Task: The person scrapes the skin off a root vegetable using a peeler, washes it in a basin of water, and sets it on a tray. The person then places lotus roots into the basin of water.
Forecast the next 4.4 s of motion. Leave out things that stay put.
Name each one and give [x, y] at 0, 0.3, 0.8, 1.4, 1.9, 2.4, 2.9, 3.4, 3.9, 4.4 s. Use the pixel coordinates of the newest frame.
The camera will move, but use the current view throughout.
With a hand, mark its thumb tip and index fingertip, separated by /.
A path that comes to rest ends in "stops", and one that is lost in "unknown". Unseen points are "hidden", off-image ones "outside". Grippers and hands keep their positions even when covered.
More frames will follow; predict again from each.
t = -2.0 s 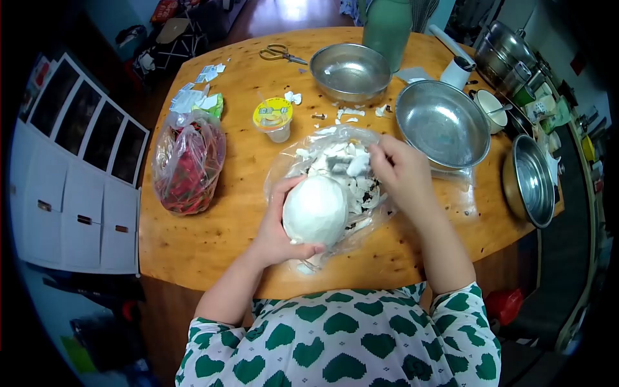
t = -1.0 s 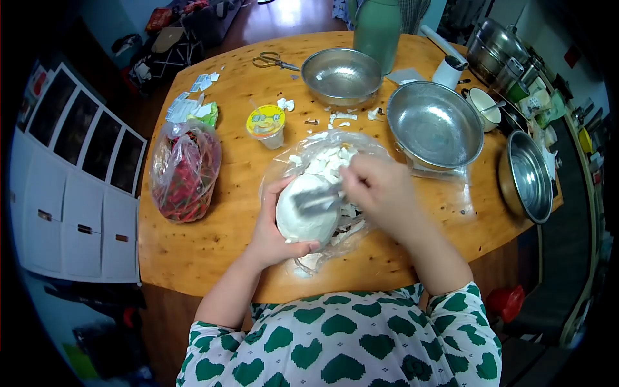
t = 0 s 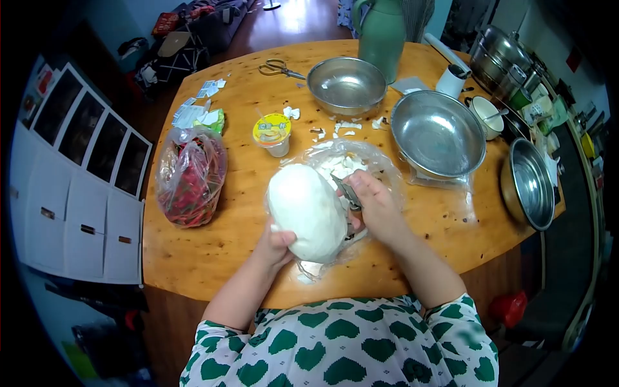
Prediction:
large peeled white root vegetable: [308, 213] [301, 190] [316, 193] [316, 214] [315, 213] [314, 213] stops
metal peeler with orange wooden handle: [348, 193] [353, 178] [345, 182] [341, 181] [347, 169] [335, 193] [321, 210] [316, 213] [319, 215] [309, 220]
left hand: [292, 234]/[313, 186] [277, 201]/[306, 168] [329, 211]/[301, 165] [329, 236]/[302, 181] [330, 232]/[300, 180] [326, 232]/[302, 186] [320, 232]/[308, 190] [312, 228]/[314, 203] [299, 225]/[312, 200] [287, 218]/[319, 198]
right hand: [350, 179]/[339, 194] [348, 178]/[326, 189] [356, 168]/[360, 168] [357, 170]/[368, 177] [366, 161]/[372, 170] [353, 177]/[361, 185] [345, 188]/[356, 194] [339, 196]/[346, 198] [345, 190]/[349, 196] [334, 200]/[343, 201]

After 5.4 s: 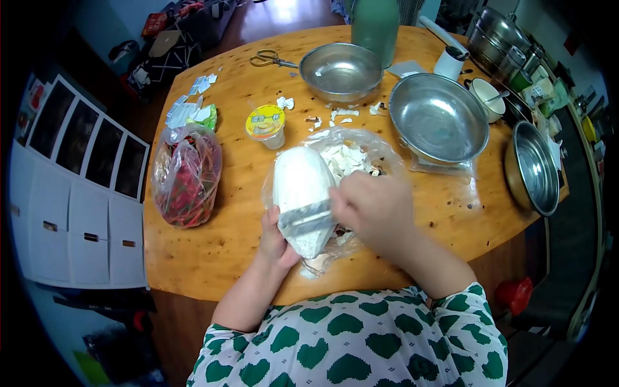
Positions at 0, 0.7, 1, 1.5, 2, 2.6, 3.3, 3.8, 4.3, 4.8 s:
metal peeler with orange wooden handle: [308, 219] [309, 224] [352, 157] [357, 153] [349, 159] [351, 161] [303, 223] [310, 214] [306, 217] [317, 197]
left hand: [269, 202]/[308, 178] [281, 191]/[312, 184] [283, 201]/[313, 188] [286, 194]/[311, 184] [275, 192]/[308, 181] [248, 200]/[307, 174] [274, 177]/[306, 168] [277, 179]/[307, 170] [269, 180]/[302, 167] [257, 184]/[298, 169]
right hand: [335, 192]/[349, 197] [335, 198]/[350, 202] [368, 147]/[374, 155] [372, 149]/[376, 154] [367, 153]/[368, 161] [364, 155]/[368, 171] [326, 201]/[341, 204] [336, 187]/[349, 192] [333, 194]/[341, 197] [340, 182]/[344, 185]

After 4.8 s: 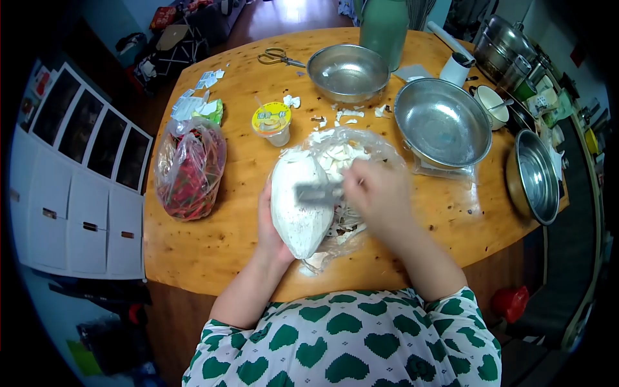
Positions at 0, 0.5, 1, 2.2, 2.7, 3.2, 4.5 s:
large peeled white root vegetable: [302, 204] [299, 205] [305, 202] [314, 217] [308, 217] [309, 205] [312, 215]
metal peeler with orange wooden handle: [320, 194] [351, 157] [318, 170] [330, 169] [320, 183] [336, 190] [308, 209]
left hand: [261, 179]/[303, 166] [261, 190]/[305, 171] [305, 206]/[297, 174] [279, 189]/[314, 182] [271, 188]/[310, 179] [261, 189]/[306, 174] [280, 203]/[315, 190]
right hand: [344, 180]/[348, 183] [371, 145]/[374, 157] [340, 158]/[349, 164] [353, 158]/[358, 163] [345, 168]/[348, 170] [355, 171]/[367, 183] [340, 186]/[348, 191]

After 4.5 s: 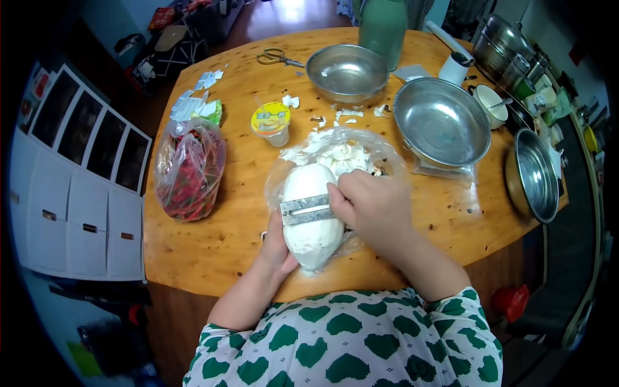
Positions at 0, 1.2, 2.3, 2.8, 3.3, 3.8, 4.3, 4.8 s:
large peeled white root vegetable: [312, 215] [306, 214] [295, 219] [304, 225] [307, 227] [304, 223] [293, 171] [309, 208]
metal peeler with orange wooden handle: [309, 209] [330, 165] [341, 209] [330, 202] [316, 217] [328, 181] [353, 170] [302, 215]
left hand: [281, 203]/[314, 191] [264, 191]/[320, 183] [296, 262]/[282, 184] [310, 269]/[282, 190] [312, 269]/[283, 191] [295, 257]/[300, 190] [242, 187]/[291, 147] [275, 195]/[309, 180]
right hand: [340, 186]/[348, 191] [353, 162]/[358, 168] [359, 181]/[371, 189] [349, 177]/[359, 189] [345, 186]/[354, 196] [350, 173]/[356, 184] [352, 155]/[331, 169] [325, 194]/[342, 199]

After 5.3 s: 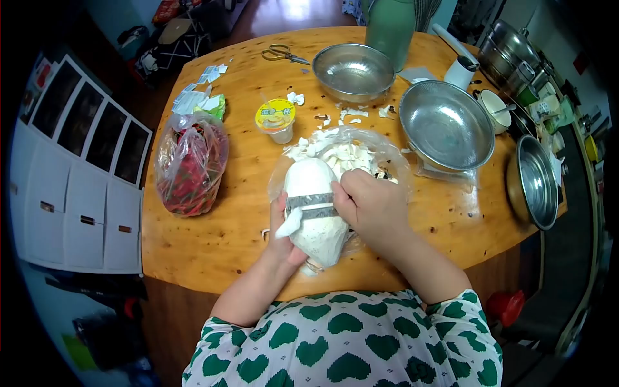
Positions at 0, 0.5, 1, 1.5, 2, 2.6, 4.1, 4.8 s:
large peeled white root vegetable: [315, 212] [315, 218] [313, 217] [305, 217] [300, 222] [306, 220] [281, 177] [264, 169]
metal peeler with orange wooden handle: [311, 206] [333, 178] [324, 203] [326, 192] [342, 168] [336, 188] [362, 157] [354, 168]
left hand: [275, 187]/[316, 176] [277, 188]/[328, 183] [276, 187]/[328, 179] [275, 191]/[324, 184] [277, 195]/[330, 195] [262, 194]/[309, 182] [232, 163]/[276, 144] [215, 172]/[247, 145]
right hand: [337, 188]/[348, 195] [356, 173]/[364, 177] [342, 194]/[353, 198] [348, 179]/[356, 187] [362, 159]/[370, 167] [353, 175]/[365, 185] [337, 185]/[349, 178] [340, 190]/[333, 174]

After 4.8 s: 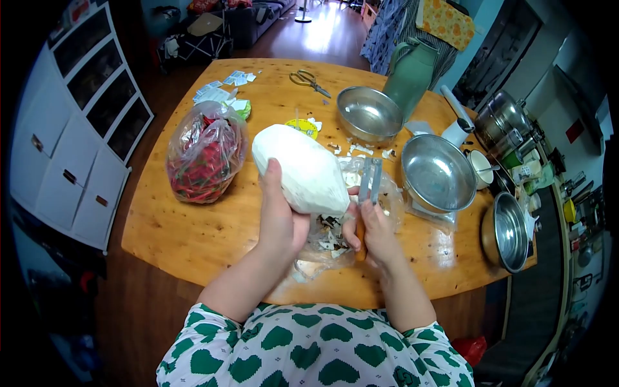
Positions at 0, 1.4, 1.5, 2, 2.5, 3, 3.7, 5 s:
large peeled white root vegetable: [301, 170] [318, 222] [321, 227] [331, 231] [329, 231] [327, 238] [334, 206] [330, 222]
metal peeler with orange wooden handle: [369, 187] [344, 190] [325, 223] [336, 216] [354, 193] [368, 192] [361, 199] [334, 226]
left hand: [263, 158]/[286, 147] [317, 216]/[319, 186] [323, 225]/[322, 194] [340, 239]/[329, 203] [330, 248]/[322, 198] [302, 252]/[340, 209] [346, 232]/[332, 183] [334, 247]/[324, 197]
right hand: [359, 200]/[349, 190] [362, 191]/[369, 195] [345, 204]/[356, 207] [358, 206]/[367, 210] [371, 192]/[376, 202] [380, 191]/[379, 201] [384, 190]/[396, 200] [365, 205]/[377, 213]

